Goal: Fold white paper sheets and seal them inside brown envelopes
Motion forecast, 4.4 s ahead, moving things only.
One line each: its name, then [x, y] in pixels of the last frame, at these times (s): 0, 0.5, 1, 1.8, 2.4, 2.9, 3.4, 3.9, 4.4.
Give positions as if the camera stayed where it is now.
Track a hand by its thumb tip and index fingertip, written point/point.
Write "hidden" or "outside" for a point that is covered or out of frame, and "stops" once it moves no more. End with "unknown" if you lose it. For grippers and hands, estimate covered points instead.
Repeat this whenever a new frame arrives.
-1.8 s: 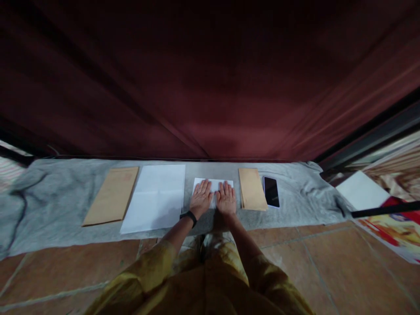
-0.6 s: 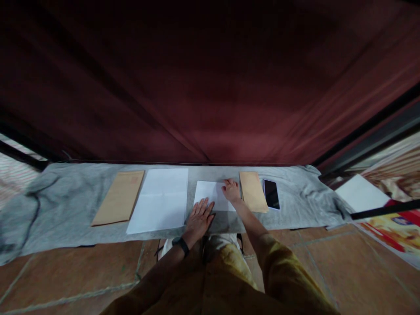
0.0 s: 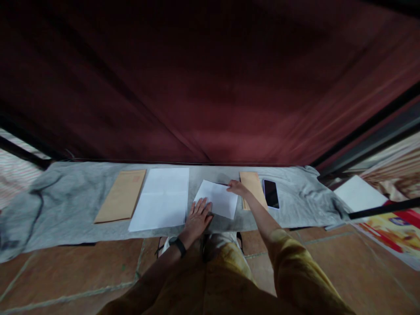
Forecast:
left hand: [210, 216]/[211, 204] [203, 215]/[203, 201] [216, 223]/[216, 210] [214, 229]/[217, 215] [212, 238]/[216, 222] [212, 237]/[213, 222] [205, 239]/[212, 223] [203, 238]/[213, 222] [201, 239]/[212, 223]
right hand: [227, 189]/[229, 189] [228, 201]/[230, 206] [228, 210]/[228, 202] [204, 199]/[200, 192] [208, 190]/[207, 183] [204, 211]/[200, 203] [207, 197]/[204, 189] [218, 214]/[216, 203] [226, 218]/[225, 207]

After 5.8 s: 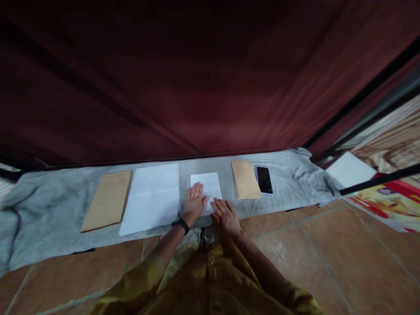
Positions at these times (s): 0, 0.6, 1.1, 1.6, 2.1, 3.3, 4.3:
left hand: [207, 197]/[203, 185] [201, 217]/[201, 204] [196, 216]/[206, 206] [196, 210]/[200, 209] [192, 204]/[194, 207] [193, 196]/[191, 200] [192, 196]/[192, 201]
right hand: [214, 216]/[211, 204] [215, 215]/[211, 204] [215, 216]/[212, 204] [221, 209]/[216, 207] [221, 199]/[220, 203] [221, 192]/[220, 195] [221, 194]/[220, 194]

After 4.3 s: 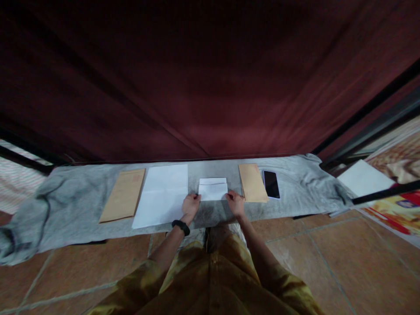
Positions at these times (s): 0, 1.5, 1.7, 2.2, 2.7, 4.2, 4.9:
left hand: [200, 196]/[200, 201] [201, 198]/[200, 202] [201, 198]/[200, 202] [201, 198]/[200, 202] [201, 198]/[200, 202] [212, 201]/[210, 189] [209, 199]/[207, 188]
right hand: [227, 195]/[226, 196] [229, 194]/[227, 195] [229, 194]/[227, 194] [228, 194]/[227, 194] [228, 194]/[229, 191] [220, 202]/[225, 192] [218, 199]/[220, 189]

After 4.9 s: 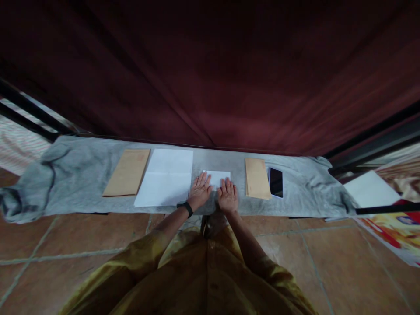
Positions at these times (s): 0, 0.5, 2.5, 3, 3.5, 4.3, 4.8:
left hand: [211, 188]/[211, 177] [209, 180]/[209, 171] [212, 186]/[211, 187] [207, 183]/[201, 187] [205, 186]/[202, 188] [202, 192]/[200, 186] [216, 199]/[218, 187]
right hand: [220, 190]/[223, 180] [221, 191]/[228, 181] [218, 196]/[215, 184] [222, 191]/[219, 190] [230, 187]/[228, 188] [219, 199]/[220, 189] [220, 200]/[220, 189]

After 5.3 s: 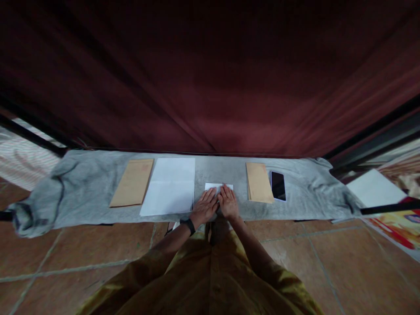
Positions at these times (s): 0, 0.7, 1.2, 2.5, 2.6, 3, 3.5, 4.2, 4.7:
left hand: [217, 205]/[220, 195] [215, 200]/[215, 188] [218, 200]/[219, 189] [222, 187]/[224, 183] [224, 187]/[225, 187] [222, 181]/[222, 183] [222, 211]/[225, 212] [222, 212]/[224, 195] [216, 207]/[222, 196]
right hand: [220, 196]/[220, 187] [227, 199]/[233, 189] [231, 197]/[232, 187] [229, 186]/[230, 188] [228, 186]/[229, 188] [230, 190]/[230, 194] [236, 203]/[228, 194] [229, 206]/[226, 198] [226, 212]/[223, 200]

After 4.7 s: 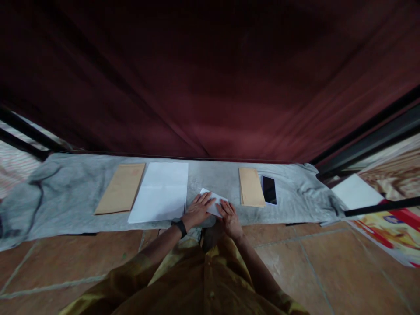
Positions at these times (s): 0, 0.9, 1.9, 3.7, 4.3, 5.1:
left hand: [209, 212]/[215, 201] [208, 213]/[217, 204] [204, 216]/[214, 206] [207, 203]/[211, 203] [207, 202]/[203, 203] unknown
right hand: [219, 217]/[216, 205] [224, 215]/[220, 204] [224, 216]/[218, 205] [228, 208]/[223, 203] [229, 198]/[226, 197] [215, 215]/[215, 203]

